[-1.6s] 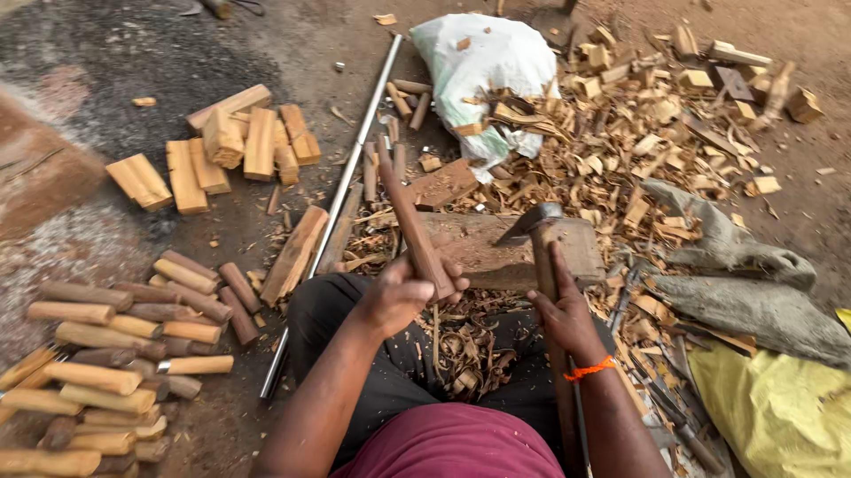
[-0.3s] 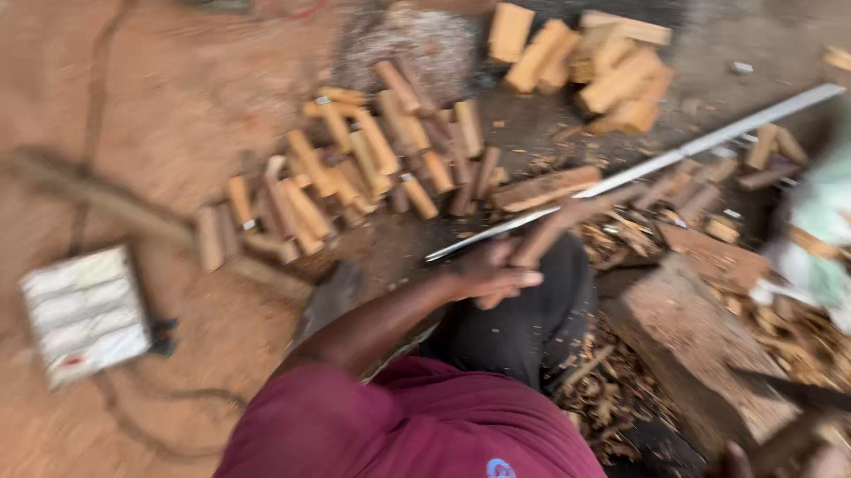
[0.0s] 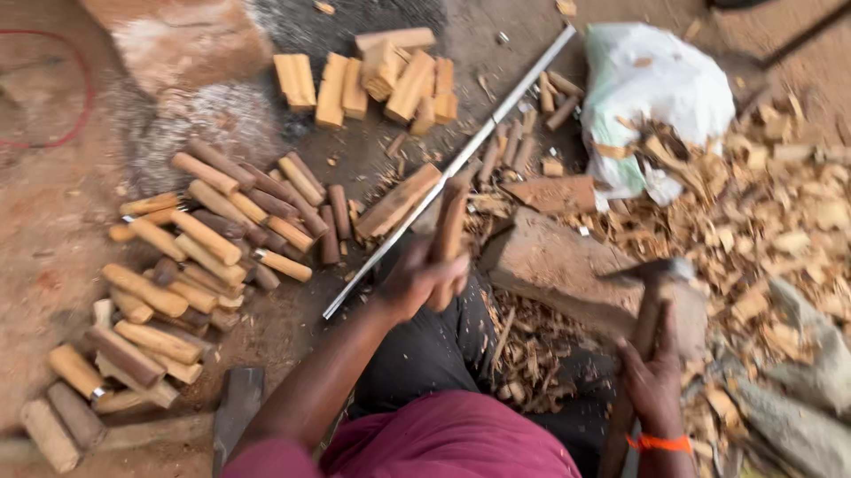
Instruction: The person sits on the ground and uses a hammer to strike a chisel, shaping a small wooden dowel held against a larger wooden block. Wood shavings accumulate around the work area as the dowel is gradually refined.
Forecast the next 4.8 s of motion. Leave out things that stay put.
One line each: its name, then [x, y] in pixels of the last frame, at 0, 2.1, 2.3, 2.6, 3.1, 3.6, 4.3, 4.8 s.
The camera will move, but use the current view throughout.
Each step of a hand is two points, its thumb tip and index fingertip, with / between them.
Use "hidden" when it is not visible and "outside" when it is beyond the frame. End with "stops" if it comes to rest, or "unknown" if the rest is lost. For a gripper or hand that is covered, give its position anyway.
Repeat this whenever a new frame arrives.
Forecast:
adze-like hammer with long wooden handle: [650, 308] [678, 300] [582, 279] [690, 302] [656, 277] [667, 287] [605, 279] [599, 272]
dark brown wooden dowel: [448, 242] [554, 245] [557, 241] [553, 238] [554, 240] [558, 243] [559, 226] [556, 230]
left hand: [462, 266]/[462, 263] [575, 195]/[577, 213] [576, 188]/[577, 214] [576, 192]/[577, 211] [570, 189]/[572, 210] [574, 192]/[577, 209] [581, 191]/[579, 187] [563, 178]/[558, 196]
right hand: [619, 342]/[671, 301] [633, 361]/[704, 284] [573, 337]/[597, 263] [634, 355]/[724, 293] [612, 336]/[656, 260] [623, 341]/[669, 265] [591, 348]/[615, 275] [579, 334]/[610, 261]

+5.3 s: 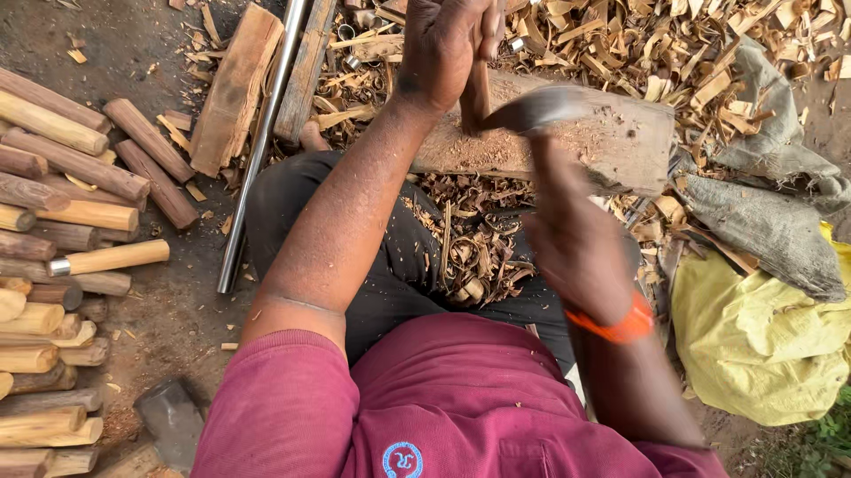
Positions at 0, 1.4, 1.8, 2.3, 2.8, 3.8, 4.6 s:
adze-like hammer with long wooden handle: [551, 149] [639, 181] [645, 173] [648, 170] [645, 175] [617, 154] [513, 158]
left hand: outside/[486, 27] [482, 9]/[478, 53] outside/[480, 26] outside/[496, 24] outside/[481, 31] outside/[494, 19] outside/[485, 32]
right hand: [547, 219]/[548, 133] [562, 235]/[591, 159] [603, 255]/[691, 163] [607, 252]/[690, 160] [602, 258]/[681, 155] [589, 241]/[656, 149] [539, 222]/[554, 126]

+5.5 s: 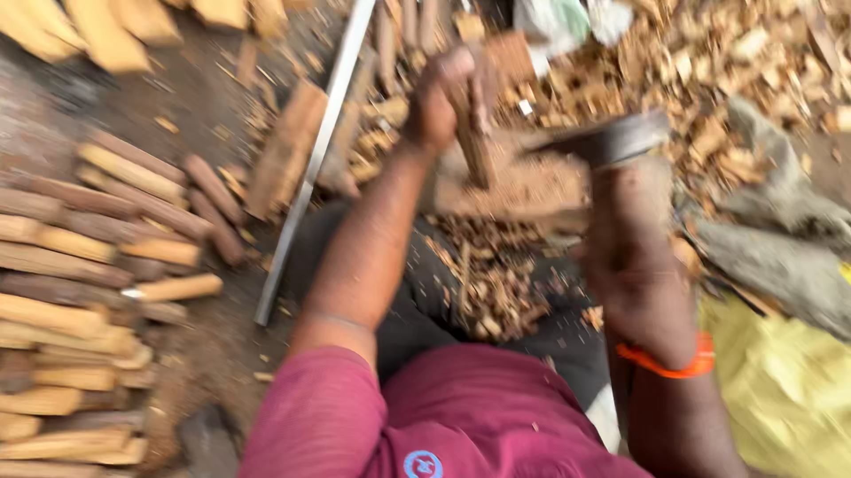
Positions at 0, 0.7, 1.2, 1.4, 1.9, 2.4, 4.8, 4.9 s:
adze-like hammer with long wooden handle: [620, 178] [537, 213] [533, 218] [527, 215] [524, 233] [524, 233] [571, 184] [612, 189]
dark brown wooden dowel: [468, 129] [445, 123] [453, 127] [440, 132] [389, 129] [383, 109] hidden [488, 128]
left hand: [463, 58]/[478, 90] [391, 30]/[426, 53] [432, 47]/[443, 81] [410, 58]/[419, 86] [335, 88]/[355, 103] [349, 60]/[366, 79] unknown
right hand: [581, 247]/[605, 174] [518, 255]/[543, 197] [505, 263]/[535, 195] [494, 252]/[530, 188] [470, 212]/[458, 185] [492, 205]/[486, 187] [567, 263]/[591, 187] [586, 270]/[610, 194]

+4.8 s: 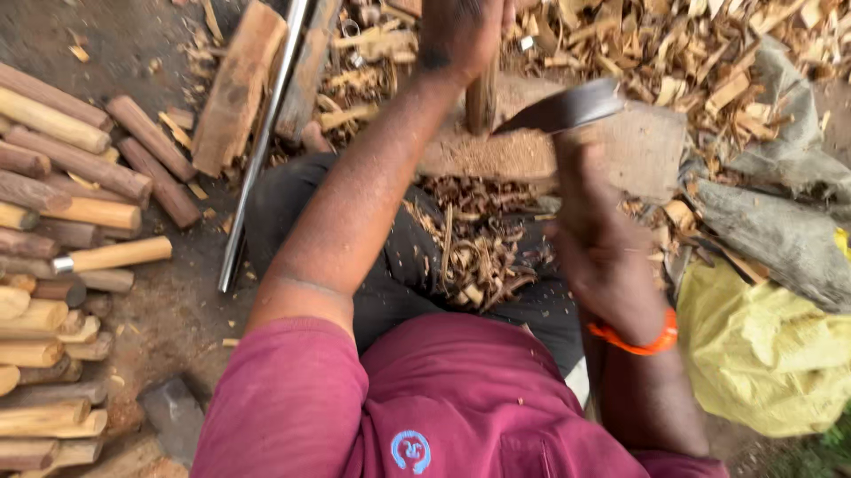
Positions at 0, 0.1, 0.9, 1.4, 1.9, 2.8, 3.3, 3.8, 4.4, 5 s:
adze-like hammer with long wooden handle: [574, 149] [620, 156] [464, 121] [484, 127] [532, 172] [618, 158] [648, 143] [636, 141] [729, 162] [698, 178]
dark brown wooden dowel: hidden [482, 68] [394, 63] [402, 26] [466, 58] [479, 74] hidden hidden [471, 76] [463, 74]
right hand: [559, 234]/[597, 153] [580, 242]/[617, 161] [465, 178]/[474, 121] [477, 192]/[502, 129] [515, 226]/[552, 151] [570, 244]/[632, 155] [594, 230]/[663, 136] [577, 224]/[632, 142] [628, 252]/[738, 174] [589, 243]/[688, 149]

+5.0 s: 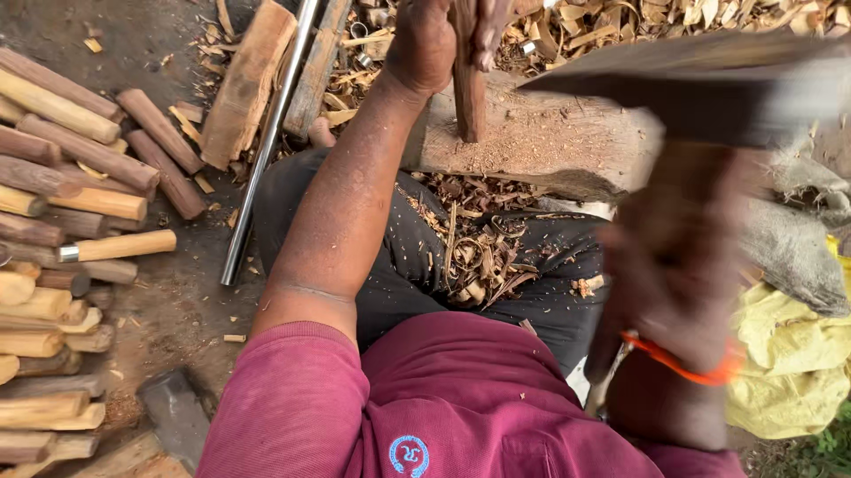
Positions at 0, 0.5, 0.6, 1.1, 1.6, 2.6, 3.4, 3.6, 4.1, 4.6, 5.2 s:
adze-like hammer with long wooden handle: [698, 170] [698, 179] [577, 150] [584, 159] [632, 159] [596, 147] [578, 159] [591, 171] [786, 200] [804, 210] [598, 145]
dark brown wooden dowel: [468, 73] [469, 80] [466, 81] [466, 80] [478, 90] [450, 86] [486, 61] [497, 89] stops
left hand: outside/[482, 19] outside/[475, 49] outside/[475, 45] outside/[476, 42] [506, 14]/[506, 56] outside/[453, 21] outside outside/[547, 25] [523, 24]/[533, 52] [523, 13]/[528, 34] [535, 5]/[540, 26]
right hand: [591, 237]/[687, 144] [606, 237]/[681, 162] [569, 230]/[594, 154] [557, 233]/[606, 140] [587, 238]/[722, 122] [567, 212]/[616, 135] [547, 210]/[597, 146] [557, 218]/[612, 151] [634, 243]/[778, 143] [607, 232]/[733, 123] [600, 220]/[672, 139]

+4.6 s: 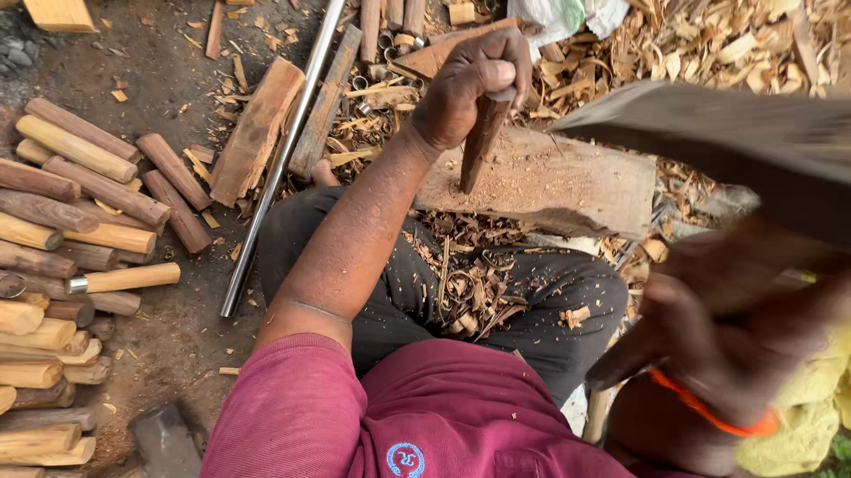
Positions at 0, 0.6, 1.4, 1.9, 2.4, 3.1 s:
adze-like hammer with long wooden handle: [758, 246] [571, 194] [764, 236] [714, 223] [646, 202] [716, 230]
dark brown wooden dowel: [484, 138] [485, 136] [494, 135] [502, 140] [508, 140] [495, 136]
left hand: [506, 74]/[511, 90] [517, 66]/[522, 84] [523, 63]/[527, 77] [541, 87]/[539, 85] [536, 81]/[534, 87] [528, 73]/[533, 81]
right hand: [588, 266]/[691, 169] [582, 254]/[642, 182] [623, 279]/[739, 210] [623, 271]/[714, 202] [596, 269]/[622, 249] [625, 275]/[739, 205]

